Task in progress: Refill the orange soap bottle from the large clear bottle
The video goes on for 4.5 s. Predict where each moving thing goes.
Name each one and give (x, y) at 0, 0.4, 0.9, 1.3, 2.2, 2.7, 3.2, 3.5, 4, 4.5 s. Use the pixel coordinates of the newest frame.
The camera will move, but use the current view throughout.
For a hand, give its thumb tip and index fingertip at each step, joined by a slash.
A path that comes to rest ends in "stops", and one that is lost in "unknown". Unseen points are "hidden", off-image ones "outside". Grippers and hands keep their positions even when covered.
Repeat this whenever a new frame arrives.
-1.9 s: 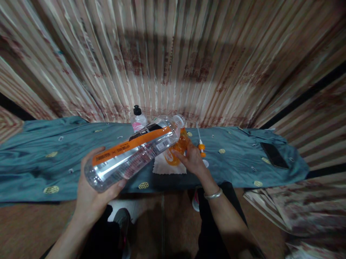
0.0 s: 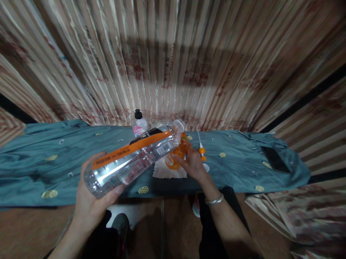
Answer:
left hand: (120, 184)/(102, 156) (120, 183)/(102, 155) (120, 183)/(102, 156) (122, 183)/(102, 157) (121, 183)/(102, 157) (120, 183)/(103, 157) (121, 182)/(105, 157) (122, 183)/(109, 159) (130, 184)/(116, 160) unknown

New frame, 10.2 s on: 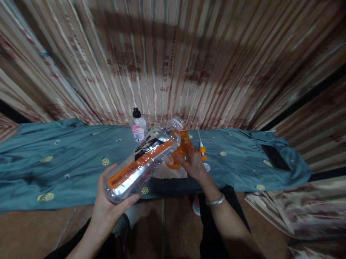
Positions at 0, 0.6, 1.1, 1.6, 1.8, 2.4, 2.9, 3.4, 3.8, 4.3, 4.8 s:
large clear bottle with orange and silver label: (142, 160) (136, 159) (136, 159) (137, 159) (135, 160) (133, 159) (132, 160) (135, 158) (136, 159) stops
left hand: (139, 190)/(117, 166) (132, 189)/(111, 167) (130, 189)/(107, 166) (134, 188)/(105, 166) (133, 187)/(102, 165) (131, 185)/(98, 162) (130, 185)/(96, 158) (132, 185)/(99, 161) (136, 186)/(105, 160) (131, 188)/(107, 162) (131, 187)/(109, 166)

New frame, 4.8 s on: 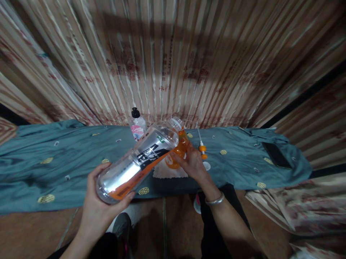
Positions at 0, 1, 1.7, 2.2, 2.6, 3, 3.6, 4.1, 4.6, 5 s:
large clear bottle with orange and silver label: (138, 161) (132, 164) (130, 165) (129, 166) (130, 165) (130, 165) (130, 165) stops
left hand: (131, 188)/(109, 167) (130, 189)/(101, 166) (129, 191)/(96, 165) (129, 191)/(84, 157) (131, 189)/(86, 155) (131, 189)/(87, 154) (129, 189)/(84, 154) (129, 189)/(87, 154) (130, 189)/(91, 154) (128, 190)/(90, 157)

